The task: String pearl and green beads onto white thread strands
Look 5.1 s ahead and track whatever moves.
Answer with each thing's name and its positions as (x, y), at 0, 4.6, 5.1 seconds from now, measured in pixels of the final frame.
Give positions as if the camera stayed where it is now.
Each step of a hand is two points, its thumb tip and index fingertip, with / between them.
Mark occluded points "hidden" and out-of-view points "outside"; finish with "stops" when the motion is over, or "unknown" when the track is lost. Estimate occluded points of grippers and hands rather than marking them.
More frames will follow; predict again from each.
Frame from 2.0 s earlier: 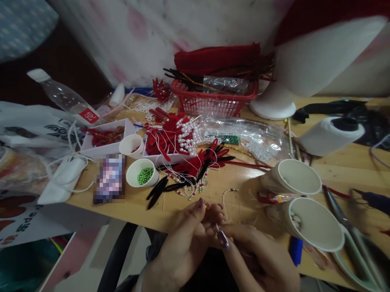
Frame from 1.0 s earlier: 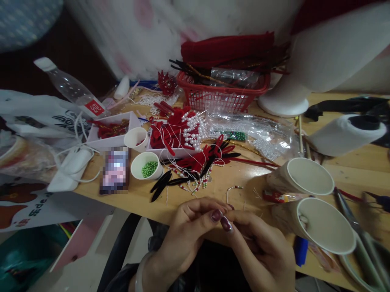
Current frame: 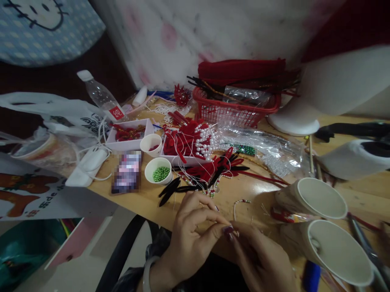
white thread strand with beads: (235, 216) hidden (232, 205)
left hand: (230, 223)/(230, 227) (148, 125)/(145, 122) (145, 117)/(137, 124)

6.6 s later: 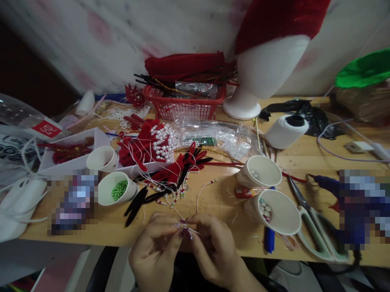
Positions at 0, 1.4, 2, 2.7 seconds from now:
left hand: (184, 224)/(180, 231) (183, 215)/(185, 213) (189, 217)/(192, 218) (193, 230)/(190, 231)

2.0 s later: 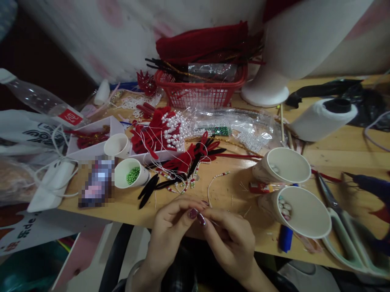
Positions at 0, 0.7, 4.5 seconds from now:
white thread strand with beads: (208, 195) (206, 196) (211, 185)
left hand: (199, 207)/(202, 209) (202, 220)/(200, 220) (114, 128)/(110, 126)
right hand: (204, 219)/(197, 220) (203, 223)/(193, 223) (205, 206)/(198, 197)

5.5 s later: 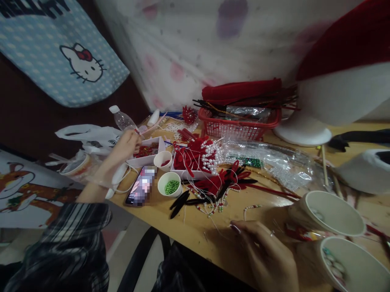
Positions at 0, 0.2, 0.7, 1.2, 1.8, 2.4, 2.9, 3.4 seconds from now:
left hand: (147, 129)/(144, 143) (146, 147)/(139, 166) (215, 206)/(211, 229) (204, 205)/(211, 215) (214, 210)/(220, 220) (222, 224)/(220, 222) (226, 234)/(221, 234) (227, 232)/(220, 238)
right hand: (239, 230)/(231, 230) (239, 228)/(232, 218) (234, 234)/(229, 237) (225, 234)/(220, 238) (218, 235)/(215, 241) (225, 236)/(219, 239) (226, 241)/(218, 243) (228, 238)/(221, 240)

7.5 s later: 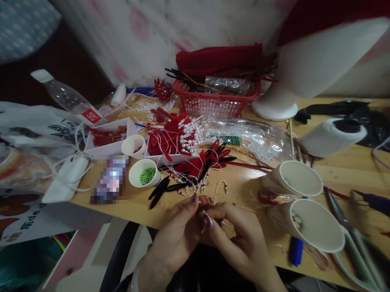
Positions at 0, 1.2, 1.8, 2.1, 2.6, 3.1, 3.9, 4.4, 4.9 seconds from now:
white thread strand with beads: (215, 195) (213, 196) (213, 196) (214, 194) (220, 204) (217, 193) (214, 200) stops
left hand: (200, 198)/(203, 199) (206, 209)/(207, 210) (205, 210)/(209, 216) (208, 206)/(211, 211) (166, 231)/(163, 243) (214, 212)/(218, 215) (217, 216)/(220, 219) (126, 145)/(132, 141) (131, 132)/(126, 128)
right hand: (207, 219)/(206, 231) (218, 221)/(203, 218) (216, 217)/(205, 219) (217, 216)/(206, 211) (231, 193)/(228, 189) (221, 218)/(210, 213) (220, 220)/(217, 230) (217, 213)/(212, 222) (219, 213)/(214, 219)

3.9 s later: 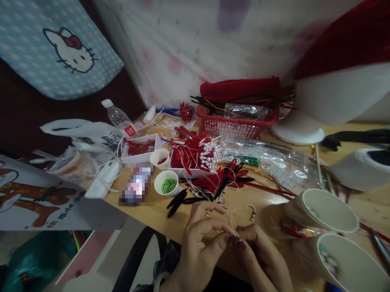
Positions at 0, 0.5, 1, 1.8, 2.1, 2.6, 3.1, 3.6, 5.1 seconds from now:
left hand: (234, 232)/(237, 237) (156, 157)/(161, 154) (156, 145)/(153, 142) (156, 140)/(154, 136) (140, 125)/(138, 140) (210, 212)/(214, 217) (216, 215)/(218, 217) (227, 220)/(227, 223) (216, 219)/(221, 222)
right hand: (236, 239)/(232, 250) (233, 232)/(228, 241) (235, 233)/(230, 238) (234, 234)/(227, 231) (232, 233)/(225, 230) (223, 236)/(217, 240) (225, 235)/(217, 236) (229, 234)/(223, 238) (229, 229)/(219, 228)

